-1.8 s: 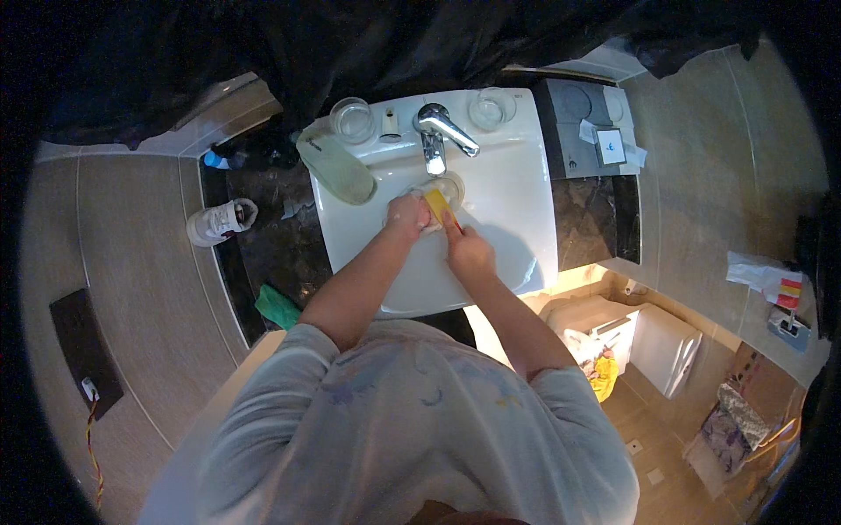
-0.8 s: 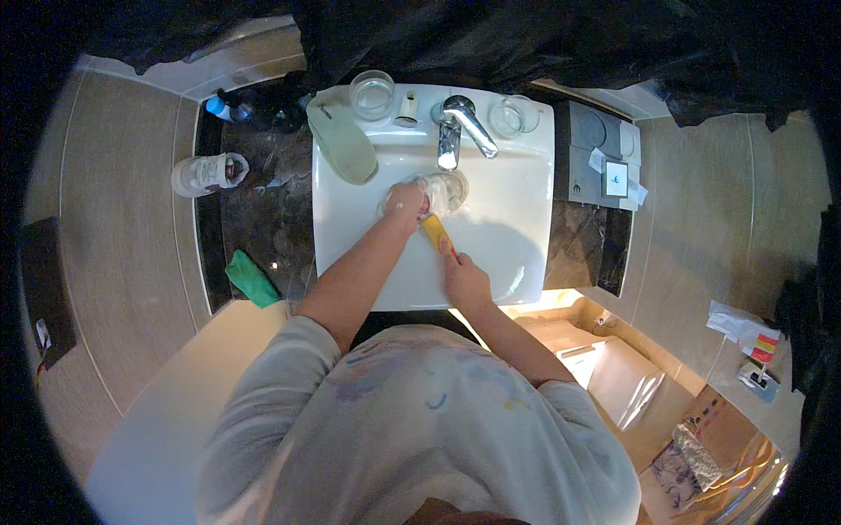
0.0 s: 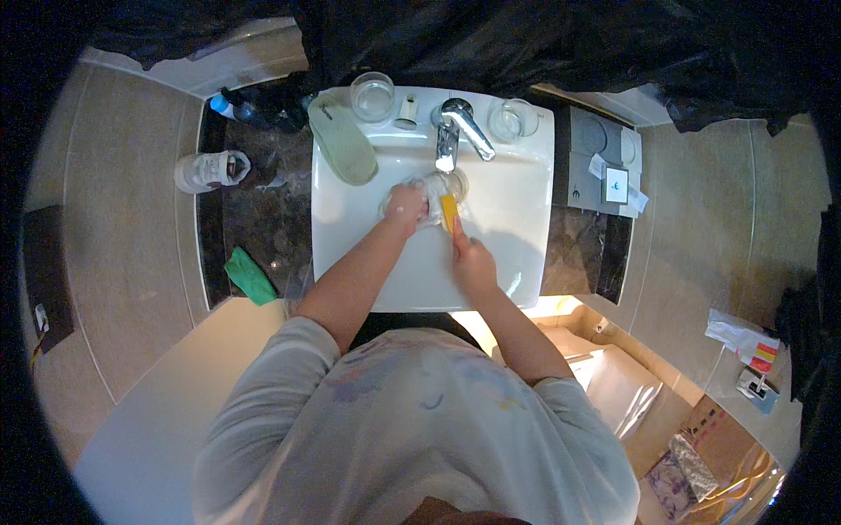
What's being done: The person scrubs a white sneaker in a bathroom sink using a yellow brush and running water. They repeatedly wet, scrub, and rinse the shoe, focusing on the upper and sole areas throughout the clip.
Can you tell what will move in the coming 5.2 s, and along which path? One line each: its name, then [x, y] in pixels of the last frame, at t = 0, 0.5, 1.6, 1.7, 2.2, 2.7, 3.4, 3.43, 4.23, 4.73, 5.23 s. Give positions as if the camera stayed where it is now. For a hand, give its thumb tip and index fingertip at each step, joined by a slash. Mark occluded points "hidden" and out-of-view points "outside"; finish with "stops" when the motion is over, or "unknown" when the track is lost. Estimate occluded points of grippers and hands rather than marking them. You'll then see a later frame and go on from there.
yellow brush with red handle: [452, 219] [452, 229] [453, 194] [448, 187] [440, 182] [443, 221] [431, 230] [438, 227] [431, 243] [437, 241] [439, 242]
left hand: [421, 187]/[423, 193] [426, 195]/[418, 196] [425, 189]/[425, 194] [425, 191]/[425, 196] [429, 189]/[428, 195] [408, 189]/[397, 175] [409, 234]/[407, 212] [410, 236]/[408, 213] [419, 236]/[434, 199] [420, 228]/[433, 198] [420, 224]/[429, 194]
right hand: [458, 247]/[457, 212] [454, 245]/[454, 221] [457, 223]/[457, 190] [455, 218]/[453, 187] [452, 218]/[448, 185] [452, 245]/[450, 220] [452, 249]/[442, 228] [455, 244]/[445, 224] [440, 255]/[437, 247] [443, 254]/[435, 245] [449, 254]/[441, 250]

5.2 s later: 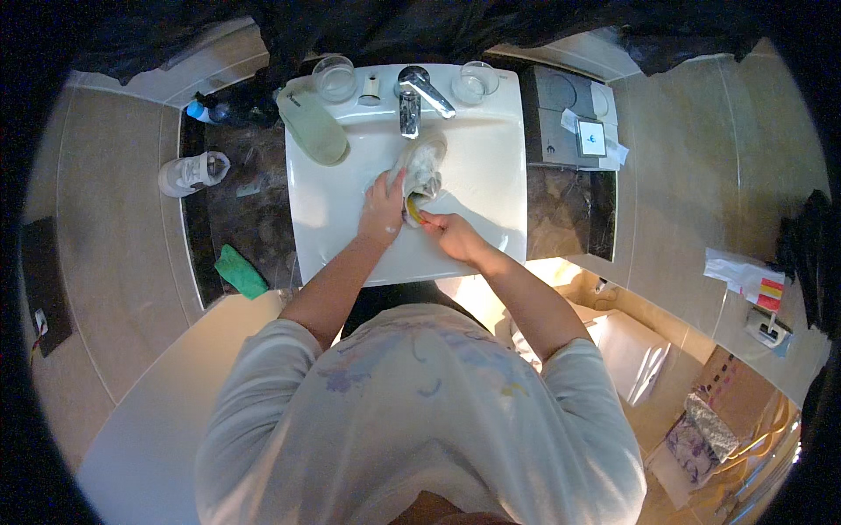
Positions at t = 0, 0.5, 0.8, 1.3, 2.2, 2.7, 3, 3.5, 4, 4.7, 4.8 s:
yellow brush with red handle: [418, 214] [418, 213] [425, 206] [418, 205] [418, 180] [413, 192] [411, 196] [404, 200] [432, 207] [434, 200] [436, 194]
left hand: [398, 199]/[403, 168] [397, 201]/[400, 169] [400, 209]/[400, 172] [400, 208]/[398, 171] [409, 208]/[395, 173] [413, 211]/[394, 177] [410, 210]/[393, 180] [402, 203]/[388, 173] [405, 211]/[398, 174] [413, 186]/[420, 175] [414, 177]/[408, 174]
right hand: [429, 224]/[422, 222] [431, 222]/[422, 214] [431, 215]/[430, 216] [426, 219]/[424, 217] [419, 183]/[413, 188] [427, 211]/[424, 201] [413, 207]/[406, 202] [408, 210]/[403, 191] [435, 219]/[436, 205] [454, 213]/[448, 203] [456, 210]/[450, 202]

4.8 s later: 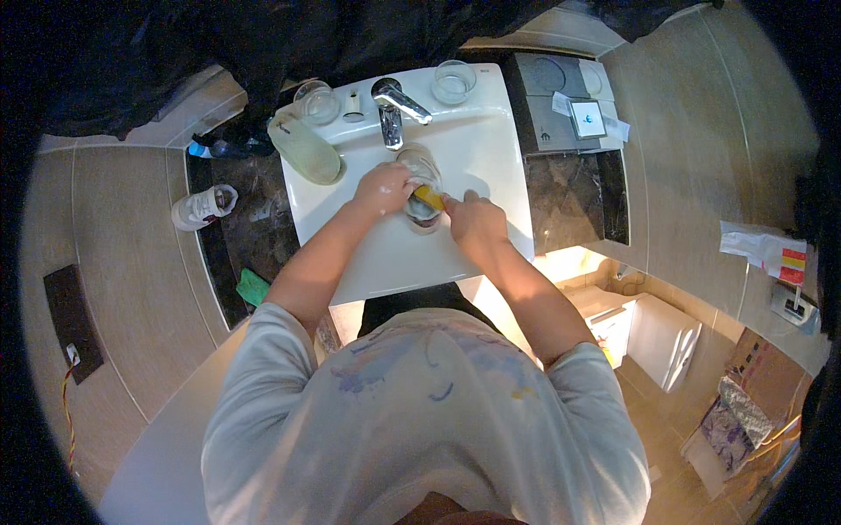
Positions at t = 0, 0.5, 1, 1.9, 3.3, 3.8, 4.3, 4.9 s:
white sneaker: [419, 182] [397, 201] [385, 198] [383, 181] [388, 195] stops
yellow brush with red handle: [434, 199] [424, 206] [414, 207] [408, 198] hidden hidden hidden hidden
left hand: [412, 184]/[407, 182] [394, 221]/[392, 189] [397, 215]/[400, 180] [400, 213]/[400, 175] [414, 234]/[409, 196] [416, 235]/[407, 195] [417, 230]/[405, 192] [418, 228]/[404, 192]
right hand: [456, 213]/[450, 204] [434, 210]/[439, 205] [422, 212]/[423, 212] [409, 204]/[412, 207] [435, 211]/[436, 209] stops

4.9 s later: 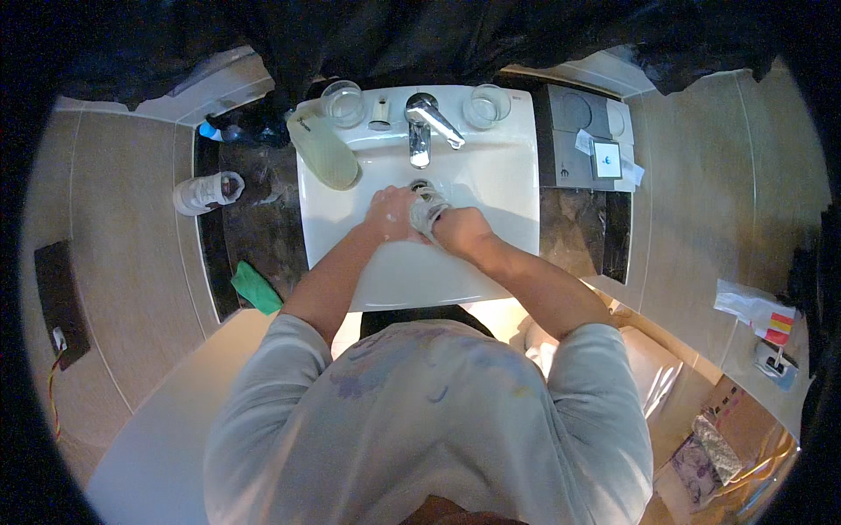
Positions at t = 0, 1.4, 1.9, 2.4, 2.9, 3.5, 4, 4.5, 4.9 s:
white sneaker: [423, 217] [371, 191] [371, 191] [371, 191] [398, 187] [387, 177] [415, 173] [421, 172] [411, 171]
left hand: [425, 241]/[415, 203] [443, 206]/[433, 178] [433, 182]/[424, 173] [424, 162]/[419, 160] [405, 173]/[405, 165] [420, 209]/[411, 170] [419, 203]/[411, 164] [412, 194]/[405, 163] [409, 190]/[406, 162]
right hand: [443, 231]/[443, 230] [461, 145]/[447, 146] [435, 173]/[424, 169] [434, 188]/[426, 175] [416, 206]/[423, 196] [417, 181]/[413, 180] [409, 197]/[407, 190] [397, 197]/[408, 192] [407, 193]/[414, 182]

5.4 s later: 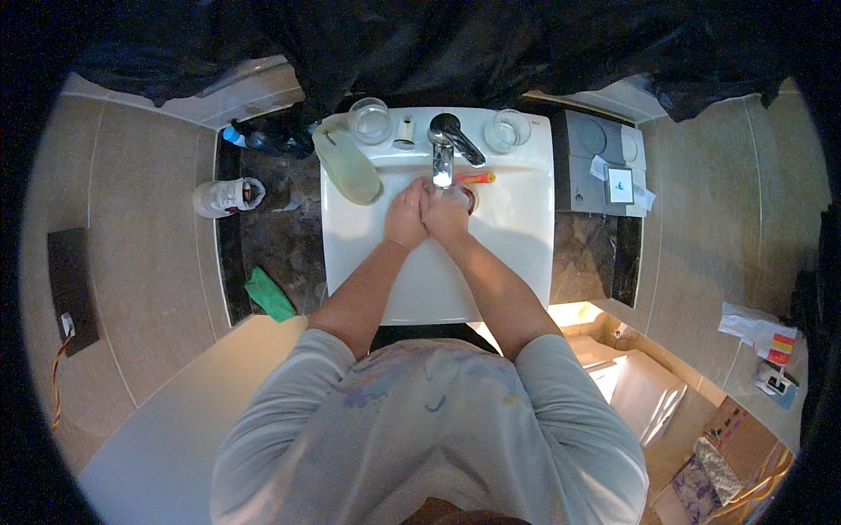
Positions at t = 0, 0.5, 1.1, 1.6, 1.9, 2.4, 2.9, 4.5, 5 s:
white sneaker: [447, 198] [449, 198] [449, 194] [427, 202] [432, 207] [427, 216] [422, 225] [397, 214] [411, 221]
yellow brush with red handle: [464, 179] [464, 179] [464, 179] [464, 179] [464, 179] [464, 179] [464, 219] [451, 206] [454, 216]
left hand: [434, 211]/[423, 179] [427, 207]/[424, 185] [433, 216]/[425, 189] [412, 211]/[386, 190] [427, 198]/[424, 199] [427, 202]/[425, 217] [408, 194]/[431, 215] [433, 230]/[434, 224] [432, 209]/[428, 206]
right hand: [421, 195]/[430, 200] [424, 212]/[427, 214] [428, 208]/[438, 212] [447, 201]/[434, 207] [452, 213]/[438, 212] [445, 235]/[436, 240] [468, 236]/[472, 227] [446, 212]/[450, 215] [454, 238]/[463, 214]

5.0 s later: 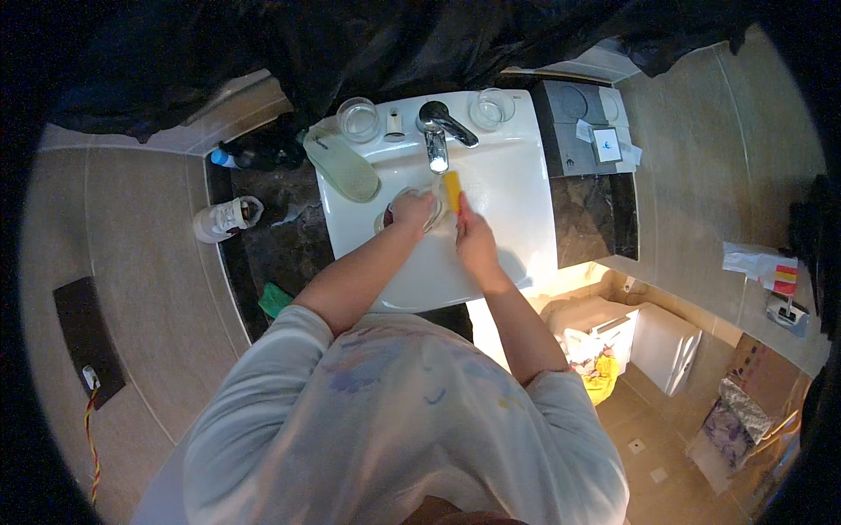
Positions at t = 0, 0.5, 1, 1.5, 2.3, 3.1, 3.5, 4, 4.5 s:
yellow brush with red handle: [456, 198] [433, 222] [428, 193] [435, 192] [442, 217] [443, 193] [439, 185] [448, 220] [446, 199]
left hand: [430, 195]/[425, 193] [428, 188]/[430, 190] [419, 180]/[418, 197] [415, 179]/[422, 198] [414, 184]/[420, 189] stops
right hand: [456, 220]/[462, 195] [458, 251]/[453, 219] [440, 220]/[445, 195] [437, 226]/[439, 196] [439, 241]/[441, 214] [436, 223]/[439, 197] [439, 216]/[438, 191] [445, 255]/[447, 224] [440, 237]/[442, 216]

